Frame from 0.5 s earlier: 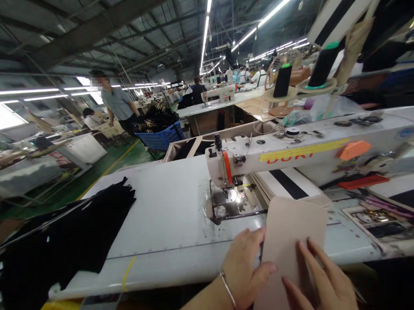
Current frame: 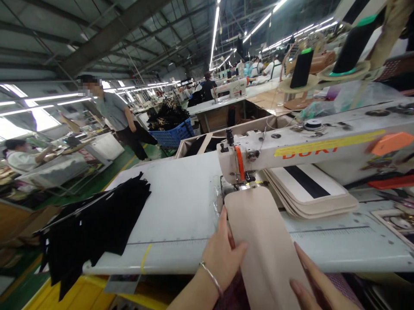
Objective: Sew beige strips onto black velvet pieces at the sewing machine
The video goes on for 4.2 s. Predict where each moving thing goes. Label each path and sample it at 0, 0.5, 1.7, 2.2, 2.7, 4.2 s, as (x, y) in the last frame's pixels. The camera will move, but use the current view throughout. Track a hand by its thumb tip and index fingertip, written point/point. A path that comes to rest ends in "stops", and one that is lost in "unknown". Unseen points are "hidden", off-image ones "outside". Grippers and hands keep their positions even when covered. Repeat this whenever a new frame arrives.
beige rounded panel: (265, 254) (255, 247) (254, 232) (254, 232) (253, 233) (270, 255)
black velvet piece with zipper: hidden hidden hidden (104, 219) (110, 212) (228, 251)
left hand: (243, 243)/(224, 207) (244, 219)/(247, 206) (242, 217)/(245, 205) (121, 212)/(116, 207) (119, 187)/(127, 193) (232, 196)/(232, 197)

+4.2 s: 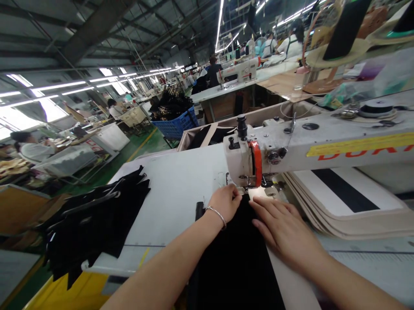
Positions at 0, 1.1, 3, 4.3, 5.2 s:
beige rounded panel: (285, 271) (282, 271) (266, 217) (260, 193) (259, 192)
black velvet piece with zipper: (234, 263) (234, 263) (225, 210) (218, 170) (217, 169)
left hand: (240, 197)/(239, 198) (243, 209)/(249, 201) (256, 268)/(266, 261) (239, 201)/(248, 200) (239, 195)/(246, 197)
right hand: (257, 222)/(251, 204) (256, 222)/(250, 203) (288, 279)/(268, 265) (259, 220)/(254, 203) (256, 216)/(252, 199)

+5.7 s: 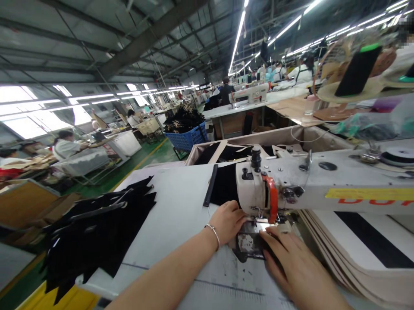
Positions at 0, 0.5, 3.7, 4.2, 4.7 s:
beige rounded panel: (369, 239) (369, 239) hidden (267, 277) (275, 305)
black velvet piece with zipper: hidden hidden (105, 225) (130, 228) (181, 255)
left hand: (243, 216)/(246, 213) (235, 198)/(239, 189) (122, 227)/(120, 215) (72, 214)/(75, 185) (205, 252)/(217, 233)
right hand: (269, 253)/(263, 233) (316, 280)/(303, 251) unknown

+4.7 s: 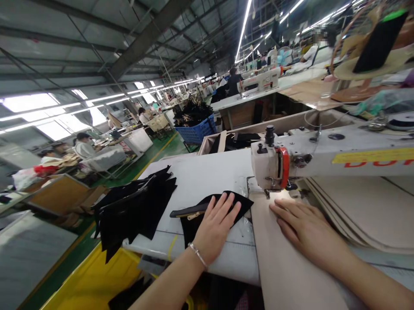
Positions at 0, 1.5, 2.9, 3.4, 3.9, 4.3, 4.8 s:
beige rounded panel: (288, 258) (310, 270) (301, 253) (302, 252) (292, 224) (288, 212) (285, 203)
black velvet piece with zipper: (207, 220) (256, 258) (250, 244) (252, 236) (247, 215) (245, 200) (242, 186)
left hand: (226, 219)/(236, 203) (261, 199)/(259, 199) outside/(289, 305) (284, 267)/(294, 247) (283, 271)/(289, 258) (276, 251)/(285, 247) (268, 225)/(276, 221)

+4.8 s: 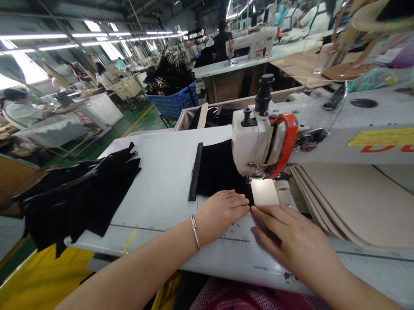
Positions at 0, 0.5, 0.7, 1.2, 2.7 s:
beige rounded panel: (264, 191) (261, 183) (262, 183) (261, 182) hidden
black velvet piece with zipper: (219, 171) (217, 156) (217, 153) (215, 153) hidden
beige rounded panel: (369, 202) (369, 202) (369, 202) (369, 202) (380, 205)
left hand: (244, 216)/(252, 211) (242, 190)/(248, 189) (242, 187)/(247, 186) (240, 186)/(246, 185) (219, 181)/(226, 170)
right hand: (260, 229)/(253, 212) (254, 211)/(251, 193) (253, 208)/(250, 190) (252, 208)/(250, 189) (324, 229)/(336, 195)

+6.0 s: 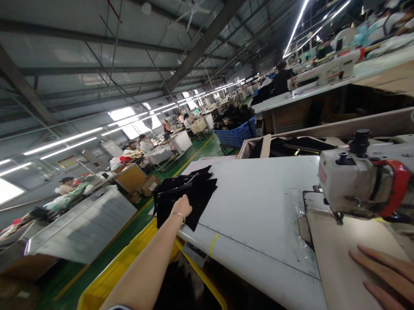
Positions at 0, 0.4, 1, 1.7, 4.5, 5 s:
beige rounded panel: hidden hidden outside outside (391, 270) (379, 247)
black velvet piece with zipper: (186, 196) (198, 191) (263, 240) (312, 295) (306, 231) (302, 212)
left hand: (189, 203)/(186, 200) (199, 183)/(200, 191) (257, 197)/(251, 195) (328, 225)/(328, 225) outside (356, 283)/(366, 284)

